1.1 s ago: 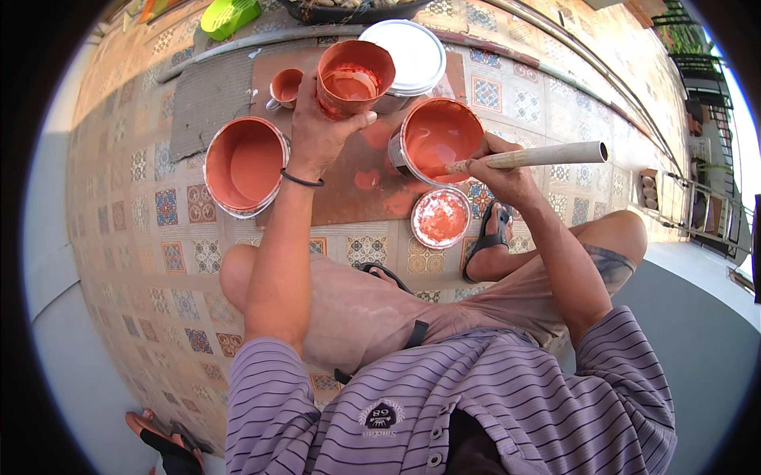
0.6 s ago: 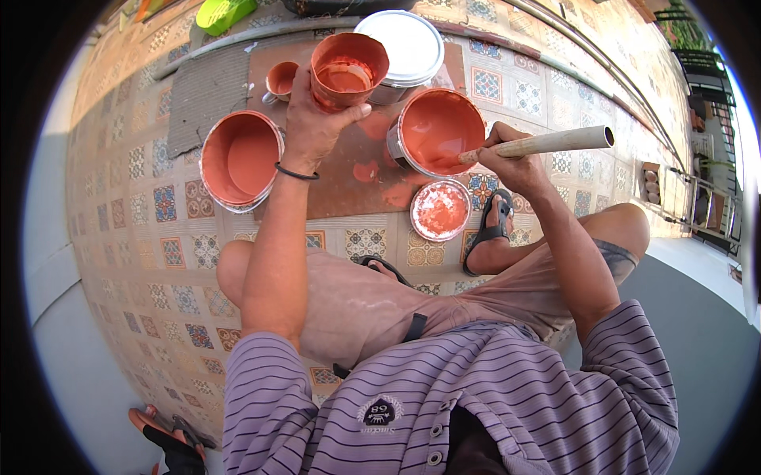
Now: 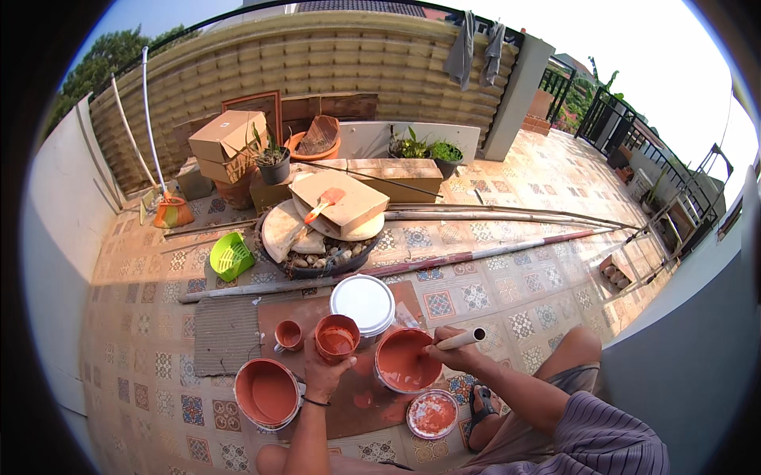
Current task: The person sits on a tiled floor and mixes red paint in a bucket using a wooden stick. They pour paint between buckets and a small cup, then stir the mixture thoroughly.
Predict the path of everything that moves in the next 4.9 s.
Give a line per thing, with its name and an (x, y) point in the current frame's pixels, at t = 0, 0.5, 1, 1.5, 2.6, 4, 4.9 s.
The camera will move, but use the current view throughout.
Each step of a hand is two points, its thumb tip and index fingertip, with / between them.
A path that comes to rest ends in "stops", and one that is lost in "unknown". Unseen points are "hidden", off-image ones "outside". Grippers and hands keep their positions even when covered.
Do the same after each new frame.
pale pipe-like stirring stick: (449, 343) (444, 341) (440, 343) (453, 336) (460, 344) (490, 330) (513, 306)
large paint-coated plastic cup: (337, 338) (334, 338) (334, 338) (338, 331) (339, 329) (350, 325) (351, 332)
left hand: (356, 360)/(326, 326) (355, 361)/(325, 326) (356, 362)/(324, 327) (358, 355)/(328, 323) (357, 354)/(328, 321) (366, 352)/(335, 314) (365, 351)/(335, 309)
right hand: (426, 349)/(437, 345) (420, 344)/(432, 341) (418, 346)/(428, 344) (421, 345)/(433, 344) (428, 360)/(436, 358) (491, 324)/(495, 323) (555, 278)/(551, 283)

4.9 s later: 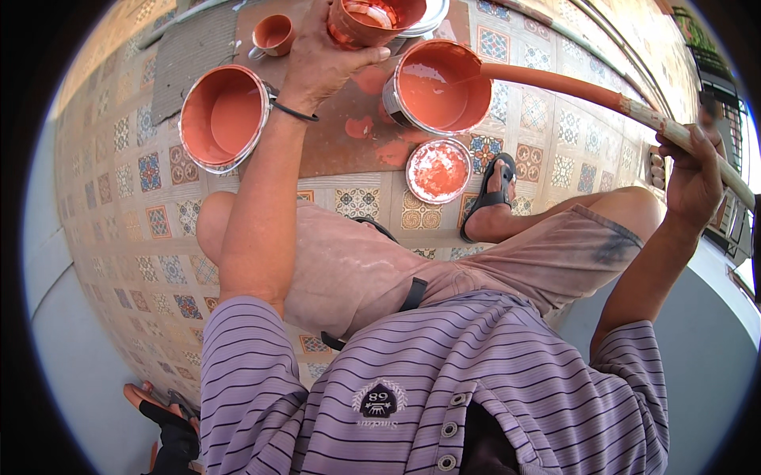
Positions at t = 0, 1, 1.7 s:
pale pipe-like stirring stick: (630, 108) (623, 112) (590, 117)
right hand: (697, 135)/(690, 134) (683, 131)/(675, 128) (591, 109)/(589, 112)

